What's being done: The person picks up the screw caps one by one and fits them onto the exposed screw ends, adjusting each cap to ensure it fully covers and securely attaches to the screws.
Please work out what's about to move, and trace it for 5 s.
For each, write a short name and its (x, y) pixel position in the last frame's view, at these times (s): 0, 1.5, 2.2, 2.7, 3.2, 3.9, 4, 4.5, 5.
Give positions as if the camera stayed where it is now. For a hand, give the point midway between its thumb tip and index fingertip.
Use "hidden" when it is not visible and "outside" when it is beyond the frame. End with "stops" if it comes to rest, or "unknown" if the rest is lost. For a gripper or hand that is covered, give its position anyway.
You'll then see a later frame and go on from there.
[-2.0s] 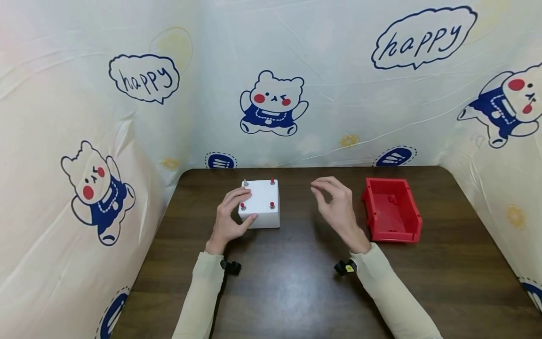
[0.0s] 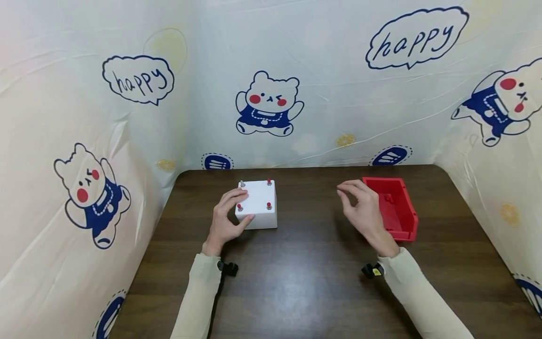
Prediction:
right hand: (331, 191) (352, 190) (362, 189) (367, 189) (371, 191) (373, 193) (373, 193) (373, 196) (372, 200)

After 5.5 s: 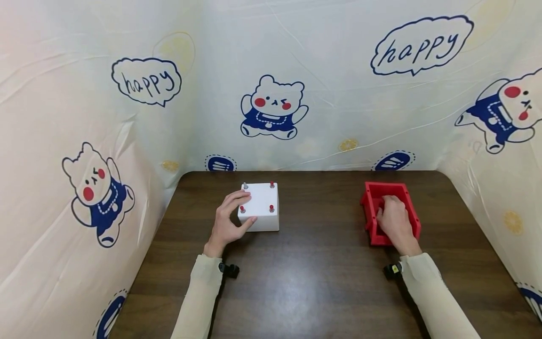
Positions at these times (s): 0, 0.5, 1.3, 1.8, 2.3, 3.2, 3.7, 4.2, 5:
small red screw cap: hidden hidden hidden hidden (382, 201) (380, 199) (379, 199) (377, 196) (370, 194)
right hand: (374, 206) (377, 209) (378, 211) (376, 206) (376, 202) (375, 201) (373, 202) (371, 199) (364, 196)

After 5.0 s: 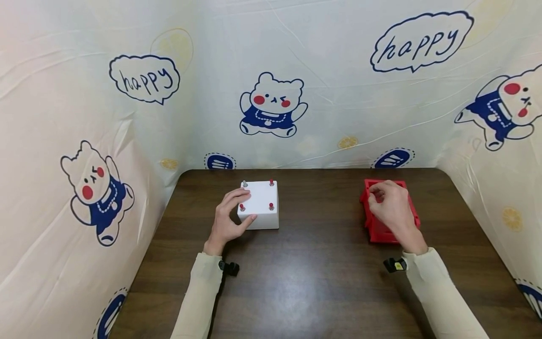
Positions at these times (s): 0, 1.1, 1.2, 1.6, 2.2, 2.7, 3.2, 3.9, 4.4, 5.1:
small red screw cap: (369, 192) (354, 190) (351, 190) (346, 189) (341, 189) (336, 188) (332, 188) (323, 189) (321, 182) (316, 178)
right hand: (363, 193) (347, 191) (345, 190) (339, 190) (335, 189) (330, 189) (325, 188) (317, 189) (314, 183) (309, 178)

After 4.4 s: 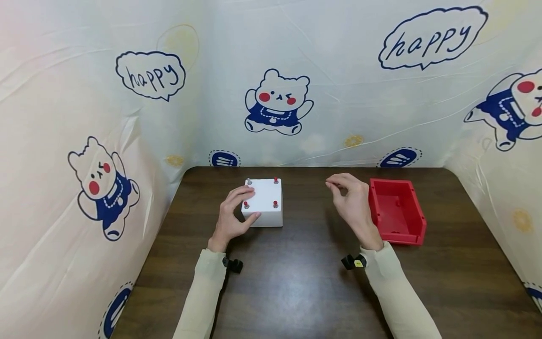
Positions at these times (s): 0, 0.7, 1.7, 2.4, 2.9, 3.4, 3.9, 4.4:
small red screw cap: (326, 181) (321, 177) (312, 174) (305, 173) (301, 172) (297, 172) (290, 170) (284, 170)
right hand: (319, 182) (314, 177) (304, 174) (298, 173) (293, 172) (290, 173) (282, 171) (276, 171)

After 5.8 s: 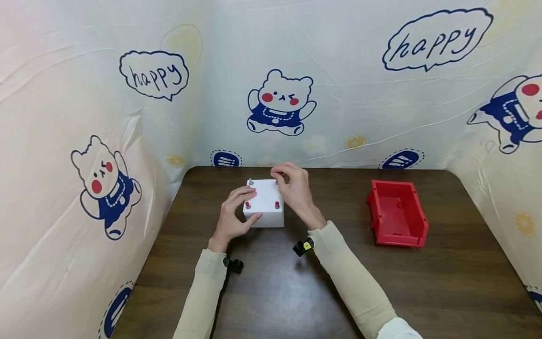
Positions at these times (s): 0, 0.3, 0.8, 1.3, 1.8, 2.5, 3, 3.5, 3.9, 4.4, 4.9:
small red screw cap: (271, 170) (268, 172) (265, 173) (264, 171) (260, 169) (255, 169) (253, 170) (250, 173) stops
right hand: (263, 173) (260, 174) (257, 174) (256, 172) (252, 170) (247, 170) (245, 171) (243, 173) stops

